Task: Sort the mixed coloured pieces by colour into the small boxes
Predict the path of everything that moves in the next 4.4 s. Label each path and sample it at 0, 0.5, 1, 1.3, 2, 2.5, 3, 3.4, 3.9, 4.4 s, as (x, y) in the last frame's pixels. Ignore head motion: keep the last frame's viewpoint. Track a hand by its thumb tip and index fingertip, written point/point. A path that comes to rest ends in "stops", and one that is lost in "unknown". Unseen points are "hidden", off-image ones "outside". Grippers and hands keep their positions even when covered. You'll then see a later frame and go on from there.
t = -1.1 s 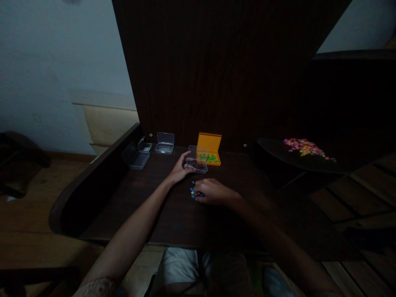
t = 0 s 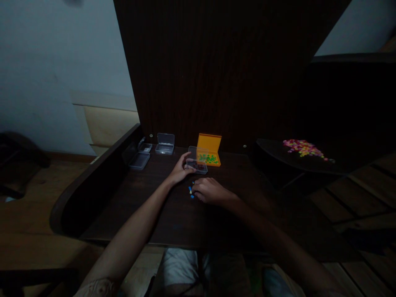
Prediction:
right hand: (196, 194)/(194, 195) (199, 171)/(195, 171) (192, 165)/(188, 164) (194, 163)/(190, 162) (191, 167)/(187, 166) (193, 166)/(189, 164) (195, 164)/(189, 162) (208, 170)/(201, 169) (206, 169)/(200, 167) (204, 169)/(200, 169)

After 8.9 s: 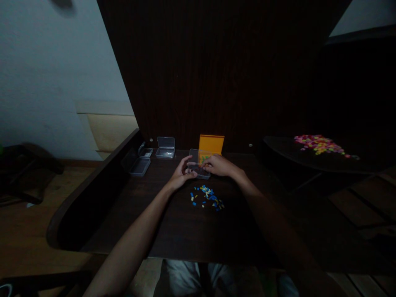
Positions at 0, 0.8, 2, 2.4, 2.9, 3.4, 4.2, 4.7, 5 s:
right hand: (205, 168)/(201, 170) (202, 168)/(197, 169) (197, 169)/(195, 171) (195, 167)/(195, 167) (198, 164)/(195, 162) (201, 163)/(195, 163) (196, 169)/(192, 169) (203, 168)/(198, 168) (204, 168)/(199, 169)

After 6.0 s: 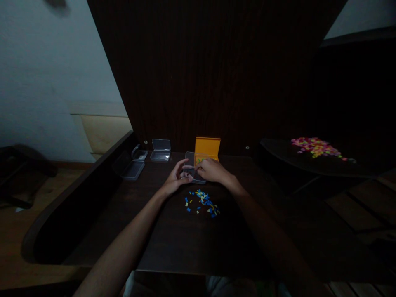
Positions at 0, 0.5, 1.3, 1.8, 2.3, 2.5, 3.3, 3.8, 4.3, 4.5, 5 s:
right hand: (200, 170)/(196, 172) (198, 180)/(197, 183) (199, 178)/(198, 177) (195, 169)/(194, 171) (196, 171)/(195, 173) (196, 173)/(194, 174) (201, 179)/(195, 179) (200, 178)/(195, 180) (201, 172)/(193, 174) (205, 184)/(200, 184) (208, 217)/(202, 213)

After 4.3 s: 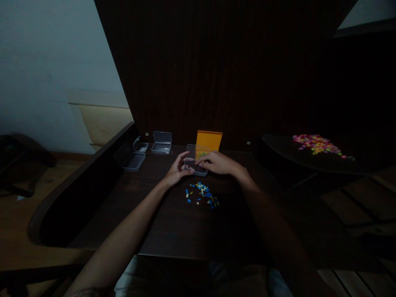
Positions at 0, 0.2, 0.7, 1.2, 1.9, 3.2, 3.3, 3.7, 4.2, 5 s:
right hand: (201, 165)/(194, 167) (205, 176)/(201, 176) (207, 208)/(202, 205) (203, 204)/(203, 203) (202, 204)/(200, 204) (199, 172)/(196, 172) (200, 182)/(197, 183) (198, 213)/(197, 208) (203, 179)/(202, 181) (190, 167)/(187, 166)

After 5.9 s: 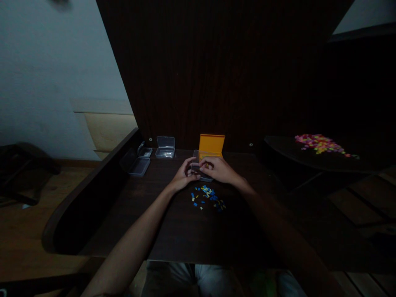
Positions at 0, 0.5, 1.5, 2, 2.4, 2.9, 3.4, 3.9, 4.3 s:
right hand: (201, 169)/(199, 168) (209, 208)/(205, 202) (209, 205)/(208, 196) (210, 203)/(209, 196) (208, 204)/(206, 195) (207, 203)/(204, 196) (211, 204)/(206, 200) (210, 202)/(205, 201) (208, 201)/(207, 201)

